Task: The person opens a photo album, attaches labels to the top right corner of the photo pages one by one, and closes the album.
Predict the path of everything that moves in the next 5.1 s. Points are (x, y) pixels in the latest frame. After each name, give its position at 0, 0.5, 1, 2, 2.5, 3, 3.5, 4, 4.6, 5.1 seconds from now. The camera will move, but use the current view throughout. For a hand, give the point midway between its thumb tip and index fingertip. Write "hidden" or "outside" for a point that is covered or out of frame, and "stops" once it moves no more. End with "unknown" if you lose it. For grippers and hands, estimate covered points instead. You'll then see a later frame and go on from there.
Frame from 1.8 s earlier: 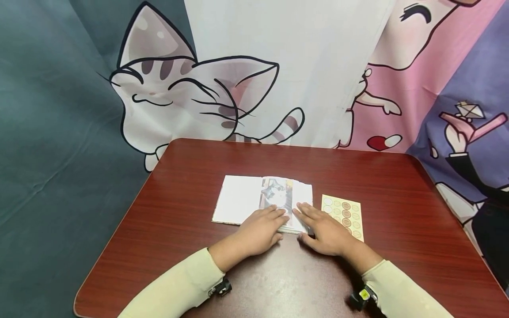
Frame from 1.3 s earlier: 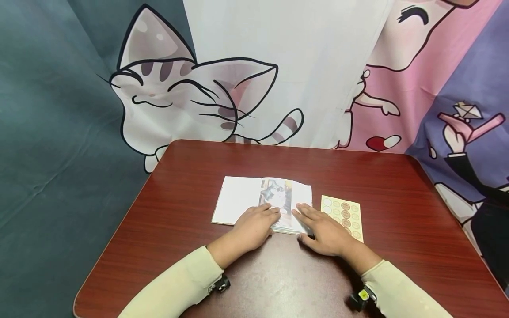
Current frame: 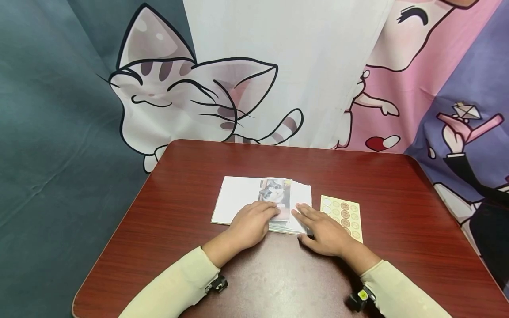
left hand: (272, 216) (270, 208) (267, 201) (230, 202) (229, 209) (229, 212) (232, 209) (264, 210) (285, 221) (301, 226)

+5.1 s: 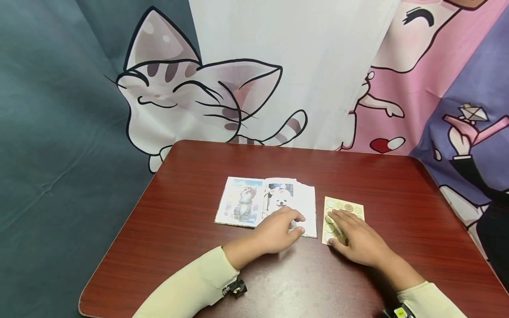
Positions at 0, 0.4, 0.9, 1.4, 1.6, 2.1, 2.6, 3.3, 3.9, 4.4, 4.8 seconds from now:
left hand: (304, 227) (313, 231) (321, 236) (327, 239) (329, 238) (331, 238) (332, 236) (332, 229) (336, 228) stops
right hand: (330, 227) (337, 228) (345, 230) (347, 231) unknown

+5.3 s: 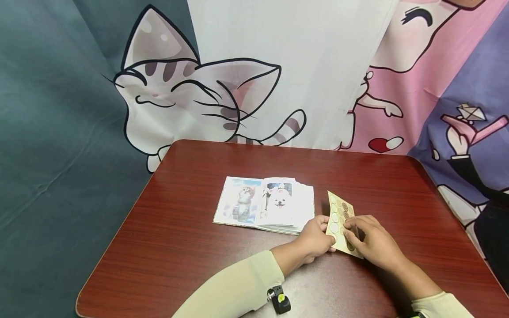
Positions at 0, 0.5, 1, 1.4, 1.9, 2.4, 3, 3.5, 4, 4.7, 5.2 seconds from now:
right hand: (346, 232) (346, 232) (348, 234) (347, 235) (347, 233) (347, 234) (348, 233) (348, 233) (351, 236) (356, 236) (357, 236)

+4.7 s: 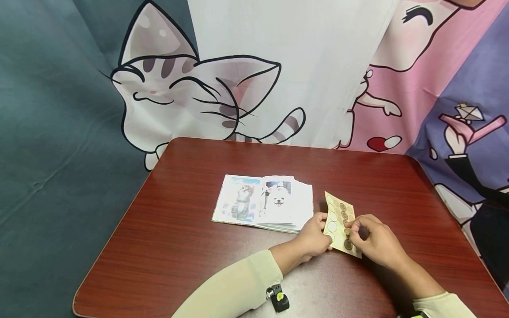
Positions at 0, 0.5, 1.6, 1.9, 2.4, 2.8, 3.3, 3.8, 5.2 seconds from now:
round gold label sticker: (348, 231) (348, 230) (345, 227) (342, 225) (338, 225) (335, 222) (330, 219) (323, 211) (302, 195)
left hand: (333, 232) (333, 232) (325, 238) (315, 235) (284, 227) (274, 229) (275, 233) unknown
right hand: (355, 235) (356, 235) (351, 230) (348, 228) (344, 228) (340, 227) (336, 223) (328, 213) (307, 198)

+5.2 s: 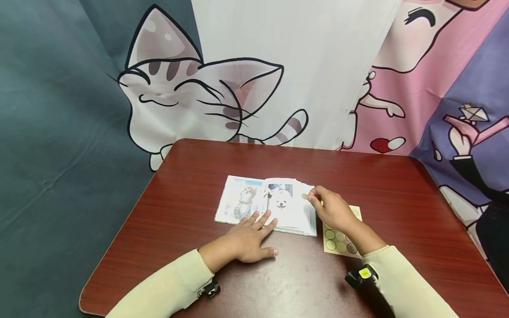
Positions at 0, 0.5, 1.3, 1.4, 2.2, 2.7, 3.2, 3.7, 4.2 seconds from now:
round gold label sticker: (305, 196) (299, 194) (292, 191) (291, 190) (285, 188) (281, 186) (278, 186) (273, 185) (269, 184)
right hand: (310, 199) (303, 196) (295, 193) (295, 192) (289, 189) (285, 187) (281, 186) (277, 185) (272, 184)

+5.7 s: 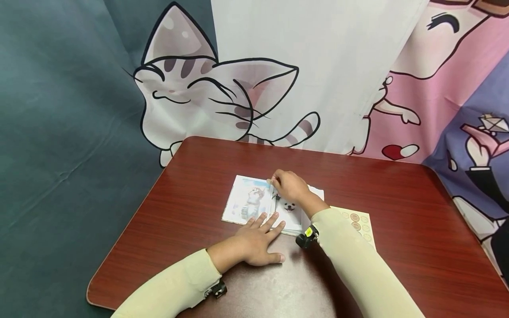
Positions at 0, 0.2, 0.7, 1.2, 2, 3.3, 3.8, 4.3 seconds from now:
right hand: (271, 182) (271, 182) (270, 181) (270, 182) (270, 184) (270, 187) (276, 187) (283, 196)

